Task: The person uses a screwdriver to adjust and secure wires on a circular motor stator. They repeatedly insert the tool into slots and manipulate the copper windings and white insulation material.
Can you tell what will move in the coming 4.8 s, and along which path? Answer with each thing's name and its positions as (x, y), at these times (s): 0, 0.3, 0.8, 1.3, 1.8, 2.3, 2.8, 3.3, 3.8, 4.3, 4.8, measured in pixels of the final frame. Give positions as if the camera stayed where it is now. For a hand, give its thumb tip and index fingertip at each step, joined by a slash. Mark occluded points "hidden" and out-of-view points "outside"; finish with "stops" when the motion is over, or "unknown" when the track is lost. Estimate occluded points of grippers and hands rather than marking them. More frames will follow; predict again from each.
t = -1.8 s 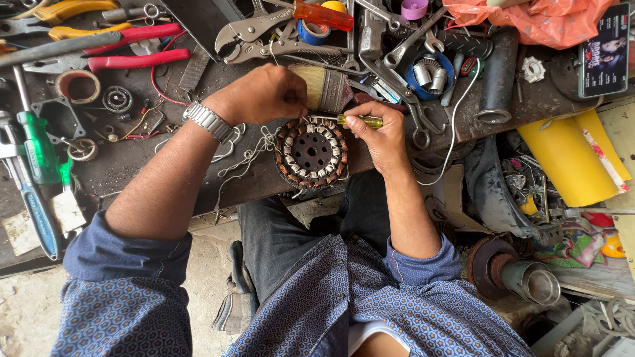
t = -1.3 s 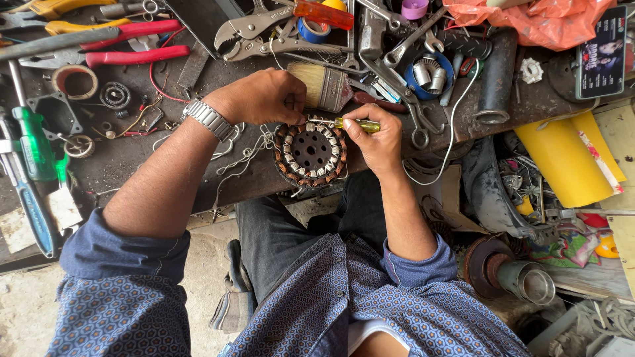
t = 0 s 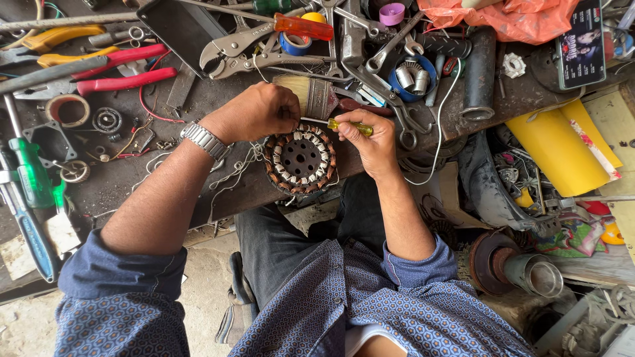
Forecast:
white binding string: (297, 133) (296, 134) (295, 135) (290, 127) (282, 124) (287, 126) (287, 126) (290, 127) stops
left hand: (295, 127)/(293, 120) (293, 128)/(292, 121) (291, 128)/(289, 123) (285, 110)/(287, 106) (287, 107)/(282, 101) (286, 112)/(282, 106) (288, 111)/(282, 106) (289, 119)/(284, 110) (288, 126)/(291, 120) (292, 130)/(290, 118) (287, 124)/(289, 120)
right hand: (341, 126)/(339, 119) (342, 128)/(339, 122) (342, 128)/(339, 122) (343, 127)/(340, 122) (351, 124)/(348, 119) (331, 129)/(333, 127) (329, 130)/(332, 129) (329, 136)/(326, 127) (334, 128)/(332, 120) (339, 124)/(337, 117) (342, 122)/(339, 117)

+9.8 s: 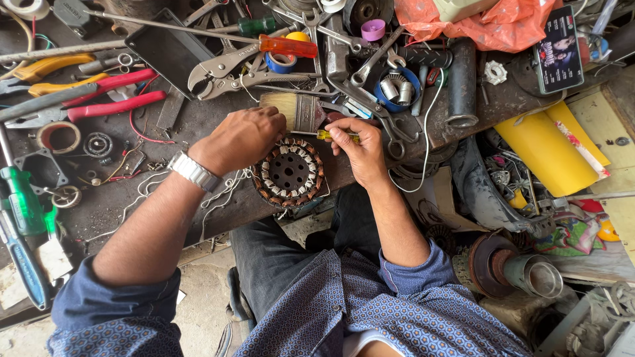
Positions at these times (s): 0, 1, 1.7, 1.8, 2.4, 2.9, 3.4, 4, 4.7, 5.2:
small yellow-handled screwdriver: (329, 135) (329, 136) (329, 137) (329, 136) (324, 136) (316, 146) (316, 145) (319, 138) (316, 143) (319, 139)
white binding string: (282, 144) (284, 148) (284, 149) (284, 149) (281, 147) (262, 142) (264, 143) (264, 140) (278, 145) (274, 145)
left hand: (280, 130)/(274, 130) (280, 140)/(277, 134) (280, 142)/(278, 135) (280, 142)/(278, 135) (279, 138)/(278, 132) (270, 104)/(268, 100) (273, 109)/(271, 103) (276, 109)/(274, 106) (274, 143)/(271, 138) (269, 145)/(268, 140)
right hand: (333, 131)/(328, 130) (334, 131)/(328, 131) (335, 131)/(328, 131) (335, 131)/(328, 131) (325, 140)/(326, 130) (314, 146)/(316, 141) (314, 147)/(311, 141) (315, 138)/(314, 130) (307, 144)/(316, 136) (318, 145)/(325, 135)

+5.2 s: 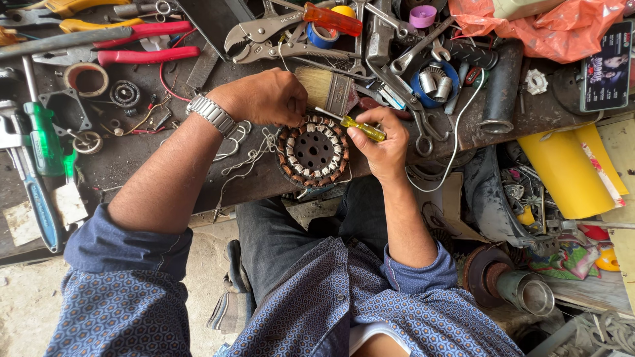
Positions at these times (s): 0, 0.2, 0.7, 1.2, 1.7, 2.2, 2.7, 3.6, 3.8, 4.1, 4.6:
small yellow-handled screwdriver: (353, 124) (350, 130) (346, 129) (344, 124) (342, 124) (342, 121) (340, 119) (361, 109) (361, 106) (363, 106) (366, 104)
white binding string: (304, 122) (304, 124) (304, 127) (290, 118) (291, 118) (291, 117) (290, 118) (295, 127) (295, 127) (295, 127) (300, 125)
left hand: (299, 122)/(298, 116) (299, 125)/(294, 120) (300, 130)/(296, 119) (309, 99)/(307, 95) (311, 98)/(307, 90) (312, 98)/(308, 89) (306, 108)/(300, 102) (299, 116)/(304, 111) (306, 116)/(307, 112) (304, 117)/(302, 113) (305, 117)/(302, 111)
right hand: (351, 130)/(360, 121) (345, 133)/(351, 126) (343, 130)/(348, 124) (342, 128)/(341, 118) (342, 127)/(341, 119) (341, 123)/(339, 114) (335, 126)/(334, 112) (355, 109)/(356, 98) (354, 108)/(356, 98) (356, 107)/(356, 98) (362, 104)/(362, 98)

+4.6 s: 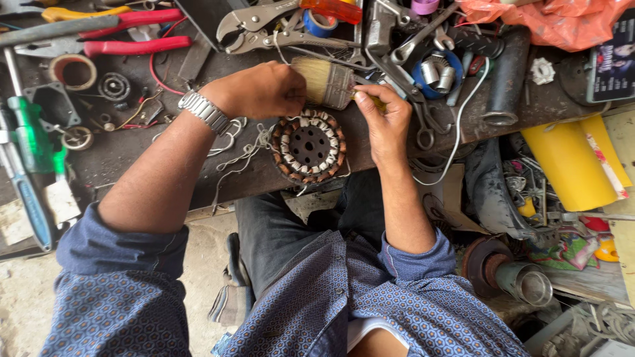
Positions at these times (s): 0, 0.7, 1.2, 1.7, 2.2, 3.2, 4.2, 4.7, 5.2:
small yellow-handled screwdriver: (361, 95) (307, 122) (317, 128) (362, 113) (363, 111) stops
white binding string: (294, 118) (249, 159) (269, 145) (290, 131) (284, 122) (284, 129) stops
left hand: (299, 109)/(295, 103) (248, 160)/(245, 152) (252, 159)/(245, 159) (289, 128)/(291, 120) (297, 109)/(295, 105) (291, 100)/(291, 113) (302, 118)/(299, 115) (301, 119)/(301, 108) (301, 118)/(295, 112)
right hand: (357, 95)/(357, 89) (303, 124)/(301, 121) (304, 130)/(301, 125) (361, 107)/(357, 107) (361, 106)/(356, 107) stops

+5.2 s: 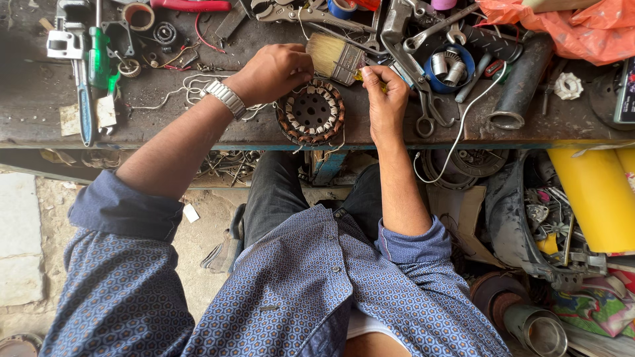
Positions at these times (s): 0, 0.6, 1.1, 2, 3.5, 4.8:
small yellow-handled screwdriver: (364, 76) (364, 78) (363, 77) (358, 76) (352, 49) (339, 67)
white binding string: (299, 90) hidden hidden (276, 129) stops
left hand: (309, 78)/(305, 73) (309, 81)/(310, 72) (308, 85)/(313, 81) (271, 241)/(272, 241) (265, 258)/(270, 256) (272, 259)/(271, 244)
right hand: (365, 69)/(359, 75) (364, 70)/(361, 74) (364, 69)/(359, 74) (350, 78)/(356, 70) (360, 48)/(367, 25) (348, 59)/(349, 52)

